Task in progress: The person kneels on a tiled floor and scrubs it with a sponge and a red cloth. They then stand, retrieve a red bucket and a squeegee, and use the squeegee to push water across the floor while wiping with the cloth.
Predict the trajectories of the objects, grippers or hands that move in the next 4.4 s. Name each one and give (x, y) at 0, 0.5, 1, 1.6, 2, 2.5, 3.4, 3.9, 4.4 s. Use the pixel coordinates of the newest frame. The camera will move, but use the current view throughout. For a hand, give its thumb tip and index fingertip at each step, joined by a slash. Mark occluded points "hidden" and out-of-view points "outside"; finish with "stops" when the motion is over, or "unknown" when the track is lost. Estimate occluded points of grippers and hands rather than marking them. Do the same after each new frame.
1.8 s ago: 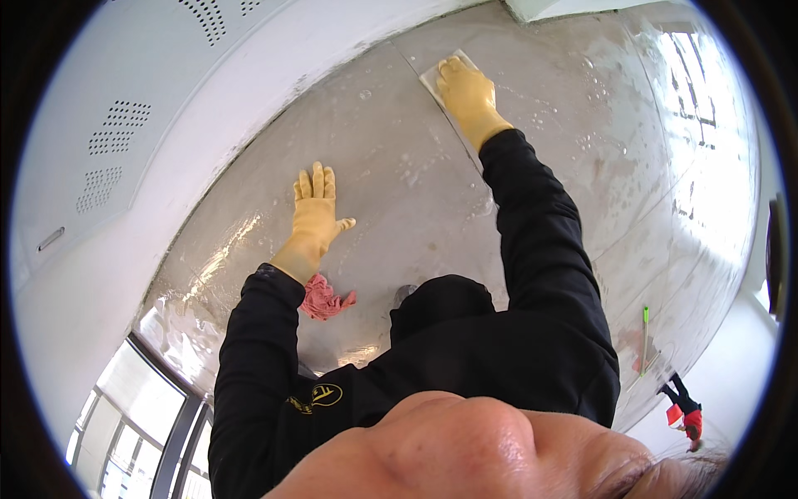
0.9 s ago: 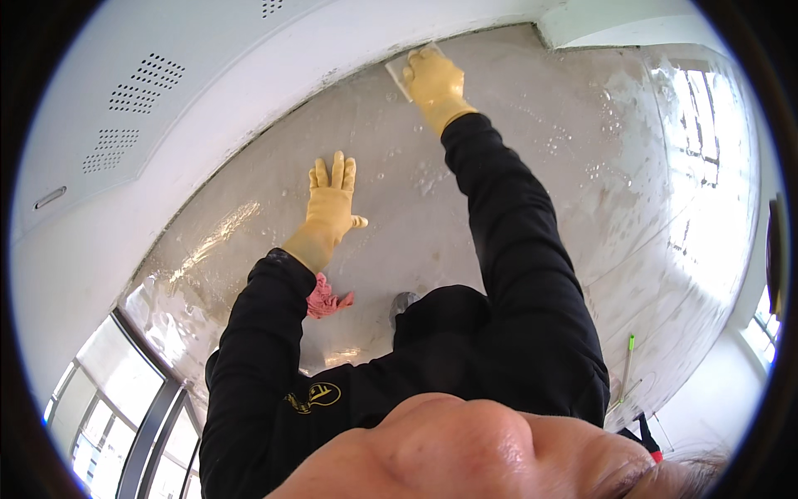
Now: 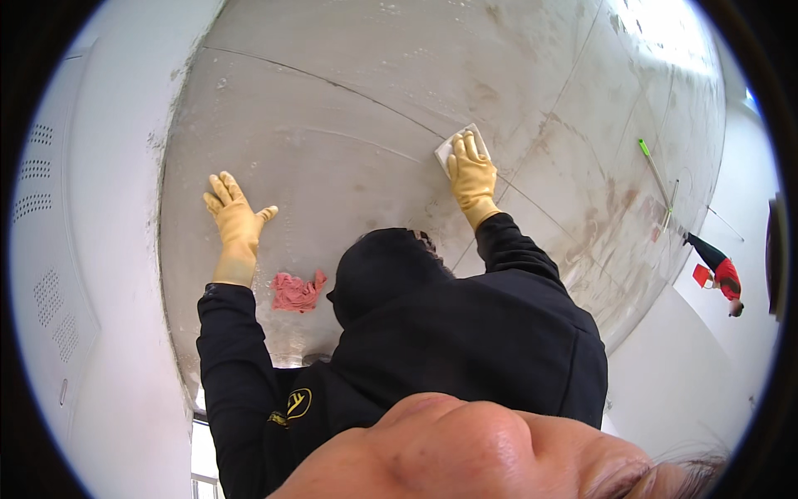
white rectangular sponge: (461, 150) (489, 112) (404, 89) (242, 139) (203, 306) (196, 331) (198, 368) (203, 391) (224, 398)
right hand: (444, 152)/(445, 133) (462, 110)/(470, 93) (391, 117)/(372, 95) (251, 152)/(225, 143) (217, 307)/(206, 307) (220, 290)/(209, 280) (221, 357)/(196, 352) (223, 353)/(196, 348) (223, 349)/(195, 347)

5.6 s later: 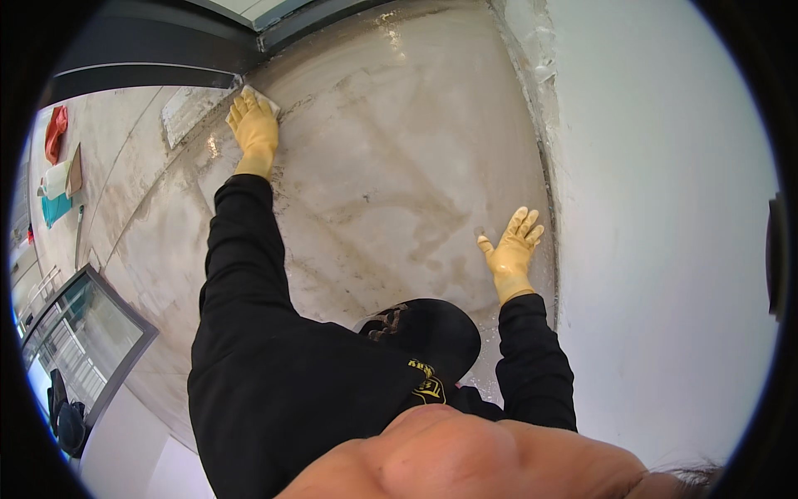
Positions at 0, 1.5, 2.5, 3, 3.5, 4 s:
white rectangular sponge: (256, 109) (298, 159) (218, 184) (240, 224) (258, 235) (280, 247)
left hand: (267, 86)/(261, 84) (312, 162)/(285, 139) (253, 182)/(221, 169) (261, 227)/(230, 218) (273, 228)/(244, 210) (295, 249)/(273, 225)

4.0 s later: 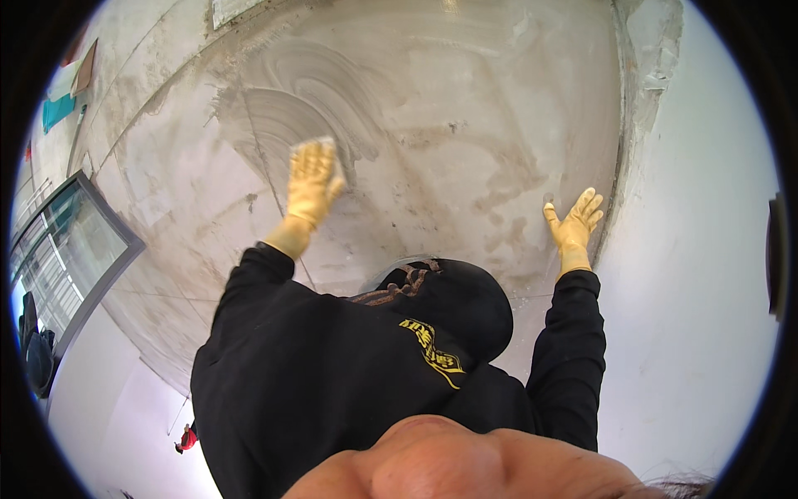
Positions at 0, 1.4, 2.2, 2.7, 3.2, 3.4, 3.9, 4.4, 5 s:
white rectangular sponge: (317, 162) (333, 214) (456, 85) (488, 80) (557, 150) (526, 22) (558, 117) (491, 150) (373, 97)
left hand: (333, 169)/(315, 136) (367, 226)/(367, 191) (463, 120)/(481, 97) (493, 115)/(512, 93) (540, 168)/(565, 162) (549, 57)/(560, 29) (553, 157)/(576, 144) (481, 178)/(506, 164) (392, 111)/(398, 89)
right hand: (546, 206)/(591, 188) (543, 202)/(588, 186) (539, 201)/(584, 185) (544, 201)/(579, 184) (499, 284)/(543, 281) (500, 280)/(542, 278) (504, 282)/(540, 278) (505, 285)/(542, 278) (522, 223)/(560, 209)

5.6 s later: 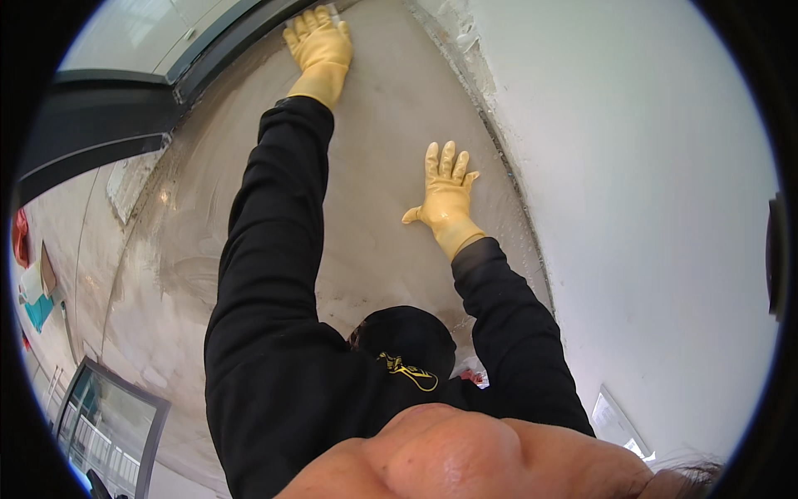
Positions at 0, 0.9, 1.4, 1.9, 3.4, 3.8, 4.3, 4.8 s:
white rectangular sponge: (314, 27) (203, 120) (190, 152) (191, 161) (195, 154) (189, 164) (259, 106) (239, 130)
left hand: (341, 22)/(320, 6) (216, 118)/(205, 102) (206, 143)/(187, 136) (207, 151)/(187, 145) (203, 144)/(196, 140) (200, 142)/(200, 140) (232, 99)/(238, 94) (261, 119)/(240, 99)

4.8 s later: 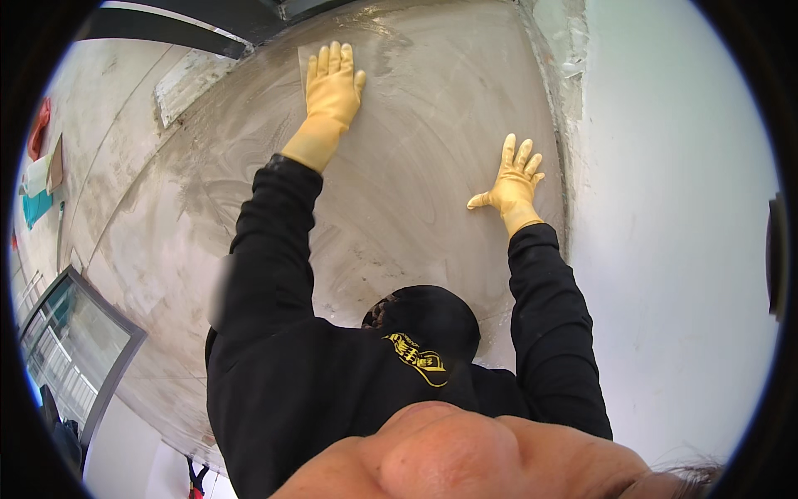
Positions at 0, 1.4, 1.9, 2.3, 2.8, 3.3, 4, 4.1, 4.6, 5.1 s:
white rectangular sponge: (327, 70) (283, 67) (259, 81) (231, 134) (310, 143) (381, 224) (463, 307) (491, 304) (481, 331) (498, 362)
red cloth: hidden hidden hidden hidden hidden (461, 380) (461, 380) (461, 380) (456, 374) (426, 399)
left hand: (352, 67)/(337, 41) (294, 76)/(285, 60) (281, 72)/(260, 61) (255, 131)/(238, 114) (341, 177)/(347, 156) (373, 247)/(394, 237) (456, 313)/(468, 314) (481, 308)/(491, 308) (457, 328)/(474, 333) (475, 313)/(490, 319)

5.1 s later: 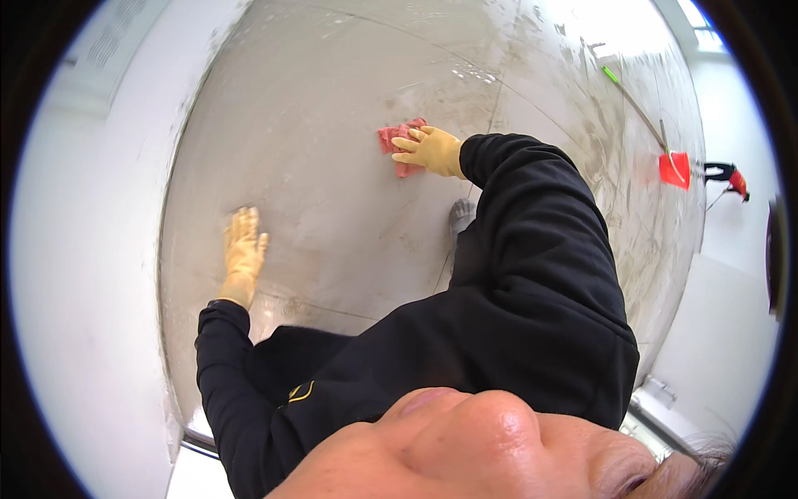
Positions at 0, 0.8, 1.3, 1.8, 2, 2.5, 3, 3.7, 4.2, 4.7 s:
white rectangular sponge: (244, 225) (392, 122) (482, 95) (472, 25) (529, 34) (529, 34) (529, 34) (529, 34) hidden hidden
red cloth: (403, 143) (508, 105) (509, 102) (508, 103) (508, 104) (524, 92) (524, 92) (524, 92) (524, 92) hidden
left hand: (266, 234)/(256, 209) (376, 151)/(352, 132) (443, 135)/(439, 111) (443, 59)/(444, 46) (446, 55)/(454, 44) (490, 76)/(512, 78) (421, 62)/(459, 71) (472, 24)/(461, 34) (648, 135)/(635, 126) (624, 360)/(619, 346)
right hand: (430, 164)/(395, 159) (489, 113)/(506, 98) (486, 110)/(501, 97) (484, 115)/(498, 100) (482, 118)/(497, 103) (495, 135)/(516, 133) (475, 134)/(508, 127) (466, 259)/(459, 260) (446, 397)/(422, 391) (457, 465)/(431, 454)

